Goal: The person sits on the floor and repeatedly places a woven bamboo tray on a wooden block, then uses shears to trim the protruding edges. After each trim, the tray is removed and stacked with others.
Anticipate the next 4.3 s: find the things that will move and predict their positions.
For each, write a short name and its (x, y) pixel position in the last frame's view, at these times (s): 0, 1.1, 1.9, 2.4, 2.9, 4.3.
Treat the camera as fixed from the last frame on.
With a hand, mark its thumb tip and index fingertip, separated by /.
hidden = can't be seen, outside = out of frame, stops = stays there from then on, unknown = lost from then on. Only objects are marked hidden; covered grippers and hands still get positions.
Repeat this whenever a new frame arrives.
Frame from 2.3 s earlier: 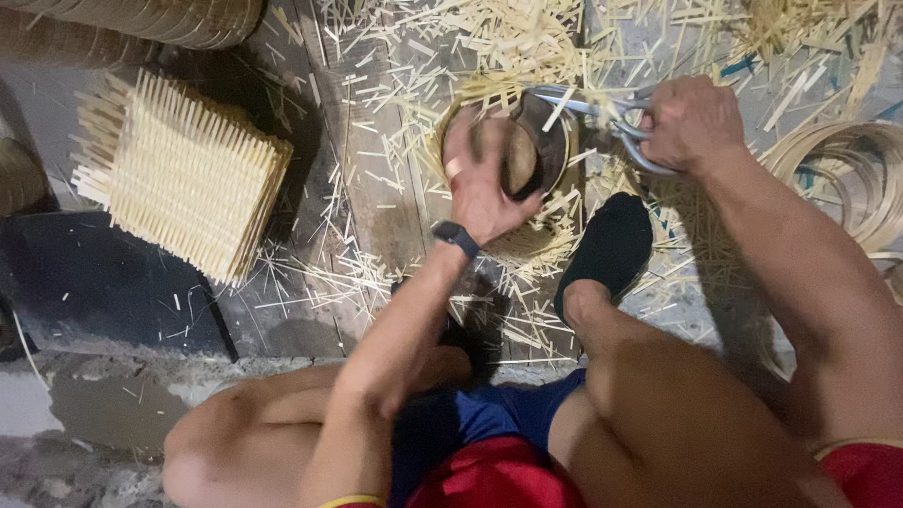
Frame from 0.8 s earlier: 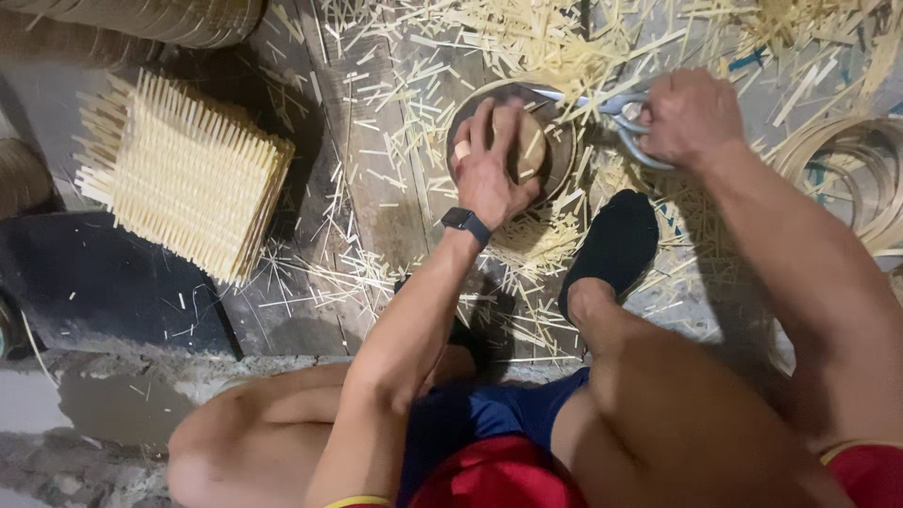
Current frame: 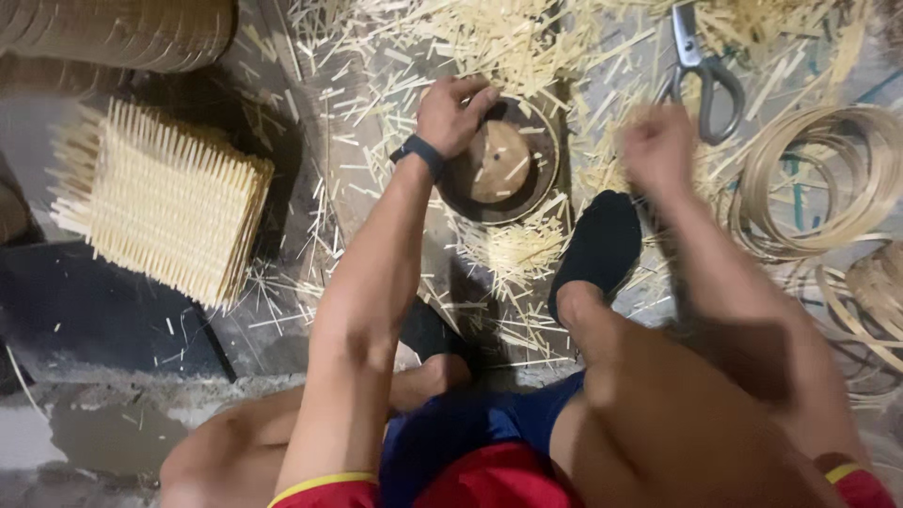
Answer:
round wooden block: (498, 158) (506, 156) (497, 153) (540, 135) (671, 124) (664, 110)
round woven bamboo tray: (498, 158) (506, 158) (497, 156) (488, 129) (453, 134) outside
left hand: (491, 94)/(482, 84) (453, 133)/(444, 133) (461, 186)/(456, 168) (434, 127)/(435, 119) (496, 146)/(484, 118) outside
right hand: (630, 132)/(647, 120) (563, 160)/(568, 161) (546, 174)/(577, 148) (557, 168)/(580, 109) (647, 139)/(717, 80) (643, 127)/(716, 65)

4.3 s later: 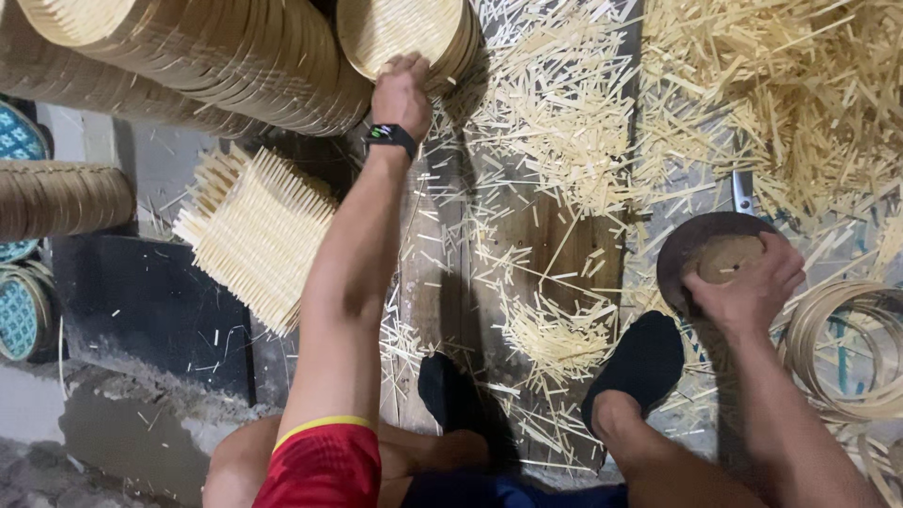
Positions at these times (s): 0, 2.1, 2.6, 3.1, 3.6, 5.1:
round wooden block: (720, 264) (535, 247) (535, 247) (535, 247) hidden hidden
round woven bamboo tray: (402, 25) (414, 56) hidden hidden hidden hidden
woven bamboo mat: (265, 237) (265, 237) (265, 237) (272, 221) (531, 252) (524, 313)
left hand: (407, 83)/(422, 52) (376, 103)/(355, 82) (293, 254)/(282, 246) (256, 259)/(248, 260) (460, 266)/(462, 246) (617, 422)/(601, 445)

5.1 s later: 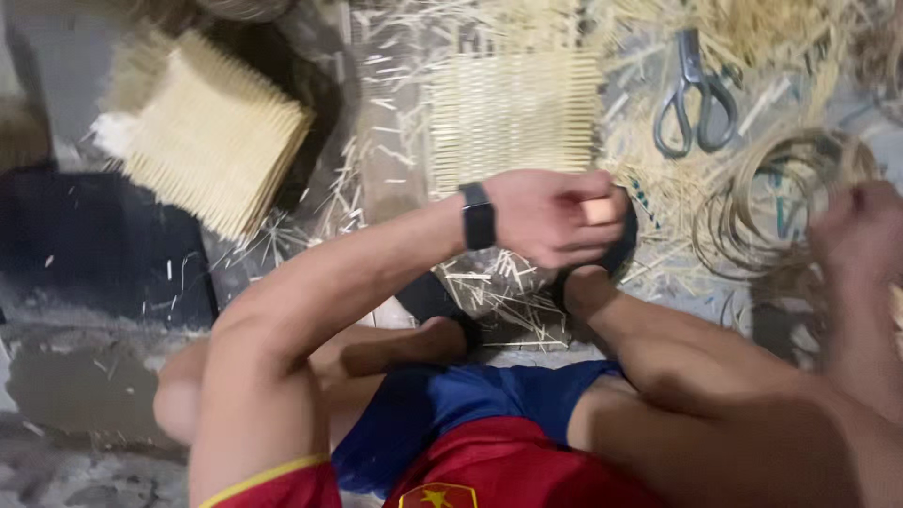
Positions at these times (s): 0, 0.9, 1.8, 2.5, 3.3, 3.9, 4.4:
thin bamboo hoop: hidden (569, 188) (537, 86) (504, 105) (506, 133) (510, 136) (523, 136)
left hand: (611, 182)/(600, 199) (500, 109)/(533, 94) (408, 42)/(455, 43) (421, 42)/(433, 76) (446, 127)/(440, 126) (454, 133)/(446, 129) (515, 79)/(511, 71)
right hand: (834, 224)/(845, 218) (520, 113)/(530, 74) outside (592, 76)/(578, 94) (560, 130)/(566, 125) (564, 135)/(573, 129) (510, 193)/(514, 207)

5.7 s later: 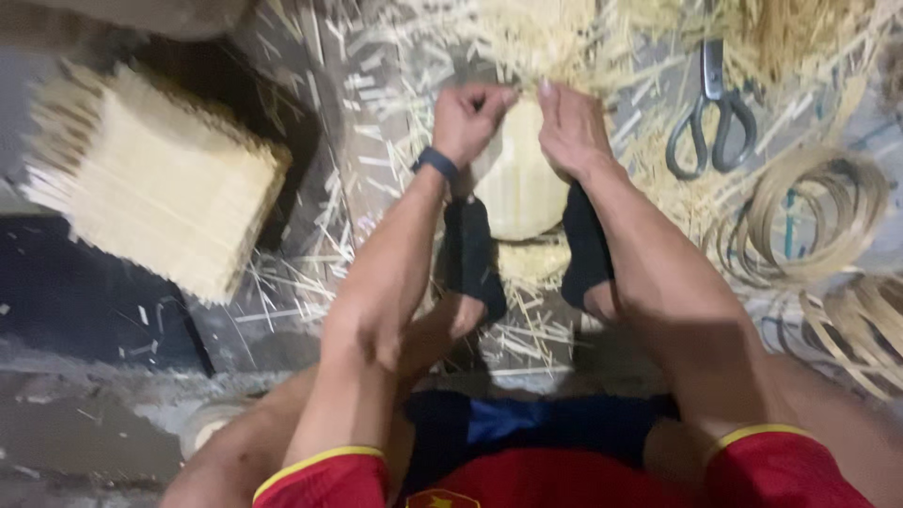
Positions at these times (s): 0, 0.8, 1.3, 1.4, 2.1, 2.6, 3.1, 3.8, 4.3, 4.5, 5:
large metal shears: (711, 107) (711, 107) (711, 107) (711, 107) (696, 144) (637, 171) (636, 145) (631, 140) (637, 145) (629, 143) (636, 141)
round wooden block: hidden hidden hidden hidden (552, 153) (550, 158) (556, 160) (557, 170) (552, 172) (556, 174) (546, 167)
woven bamboo mat: (519, 164) (518, 160) (522, 193) (546, 199) (619, 162) (602, 164) (603, 167) (605, 173) (598, 175) (602, 178) (591, 167)
thin bamboo hoop: (519, 164) (514, 162) (521, 146) (534, 130) (555, 150) (553, 159) (556, 160) (557, 170) (552, 172) (556, 174) (546, 167)
left hand: (507, 96)/(503, 99) (456, 138)/(455, 155) (470, 137)/(466, 130) (498, 137)/(481, 106) (592, 177)/(542, 107) (582, 179)/(540, 113) (573, 201)/(551, 127) (572, 211)/(555, 130) (554, 218)/(568, 139) (557, 221)/(580, 139) (563, 210)/(554, 128)
right hand: (544, 81)/(546, 104) (464, 110)/(492, 103) (771, 139)/(811, 110) (810, 175)/(857, 158) (678, 177)/(689, 166) (638, 198)/(663, 182) (653, 171)/(682, 163) (660, 160)/(680, 159) (651, 165)/(681, 158) (655, 166)/(679, 162) (658, 154)/(681, 147)

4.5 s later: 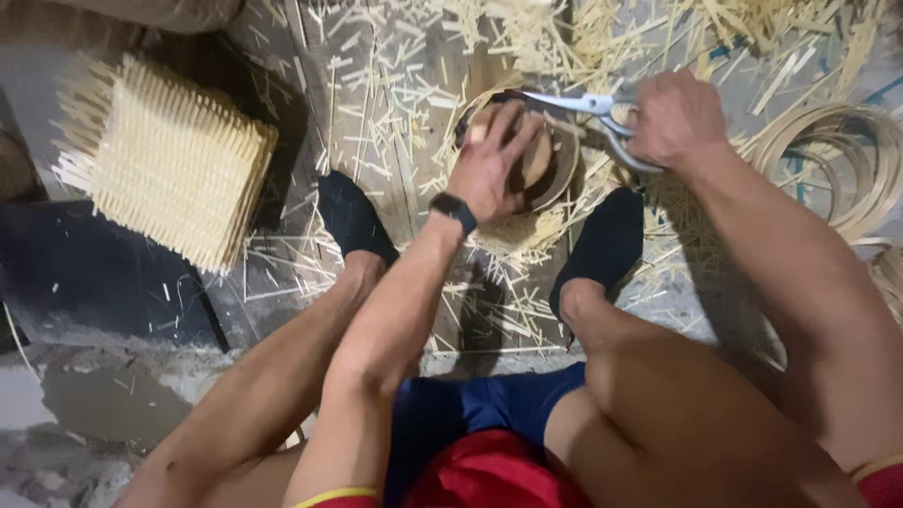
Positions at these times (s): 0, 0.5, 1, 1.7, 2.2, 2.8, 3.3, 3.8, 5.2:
large metal shears: (600, 110) (606, 107) (588, 99) (598, 103) (594, 97) (686, 54) stops
round wooden block: (516, 150) (504, 138) (495, 135) (499, 140) (512, 137) (541, 141) (527, 144) (526, 148) (613, 147)
woven bamboo mat: (516, 150) (506, 143) (504, 141) (510, 143) (519, 144) (535, 148) (523, 147) (525, 149) (472, 137)
thin bamboo hoop: (516, 150) (506, 143) (504, 141) (510, 143) (519, 144) (535, 148) (523, 147) (525, 149) (472, 137)
left hand: (525, 197)/(534, 110) (531, 186)/(507, 102) (533, 183)/(504, 100) (522, 200)/(528, 117) (518, 210)/(548, 135) (533, 82)/(524, 81) (470, 129)/(464, 126) (467, 172)/(477, 167) (515, 158)/(500, 124)
right hand: (634, 132)/(659, 126) (635, 119)/(661, 109) (613, 121)/(652, 104) (622, 119)/(650, 89) (622, 126)/(653, 101) (583, 127)/(587, 130) (584, 159)/(582, 162) (577, 173)/(576, 181) (669, 152)/(646, 123)

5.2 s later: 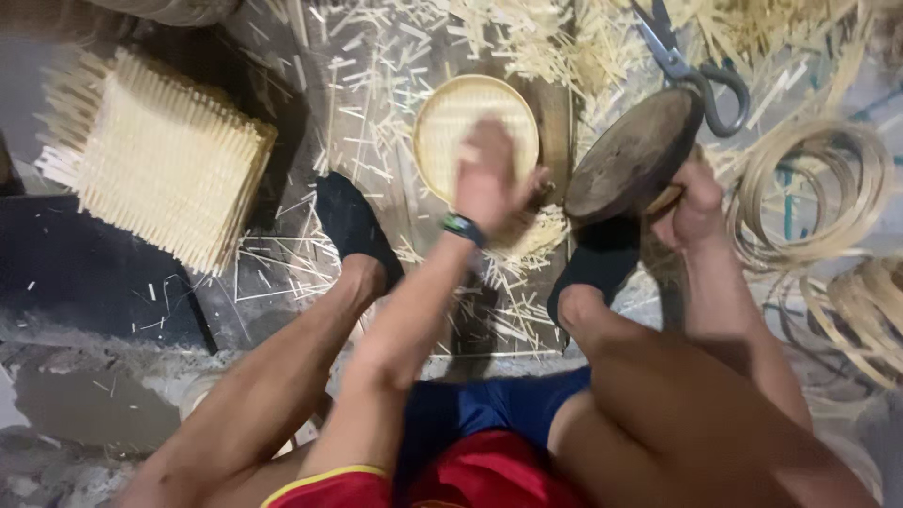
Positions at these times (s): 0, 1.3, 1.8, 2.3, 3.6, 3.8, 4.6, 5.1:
round wooden block: (638, 155) (518, 126) (486, 119) (476, 139) (476, 139) (476, 139) hidden hidden
woven bamboo mat: (476, 138) outside hidden hidden hidden hidden hidden outside
thin bamboo hoop: (476, 138) outside hidden hidden hidden hidden hidden outside
square woven bamboo mat: (174, 161) (174, 161) (174, 161) (161, 133) (653, 47) (570, 89) (516, 127) (515, 139)
pale square woven bamboo mat: hidden hidden hidden hidden (395, 85) (340, 66) stops
left hand: (516, 160)/(503, 126) outside (279, 106)/(188, 30) (170, 136)/(174, 128) (393, 154)/(397, 156) (351, 147)/(352, 144) (452, 142)/(413, 126) (431, 162)/(392, 137)
right hand: (671, 162)/(649, 133) (608, 160)/(587, 177) (551, 166)/(550, 187) (561, 170)/(550, 179) (714, 81)/(707, 53) (653, 93)/(647, 90) (581, 118)/(595, 105) (777, 220)/(783, 214)

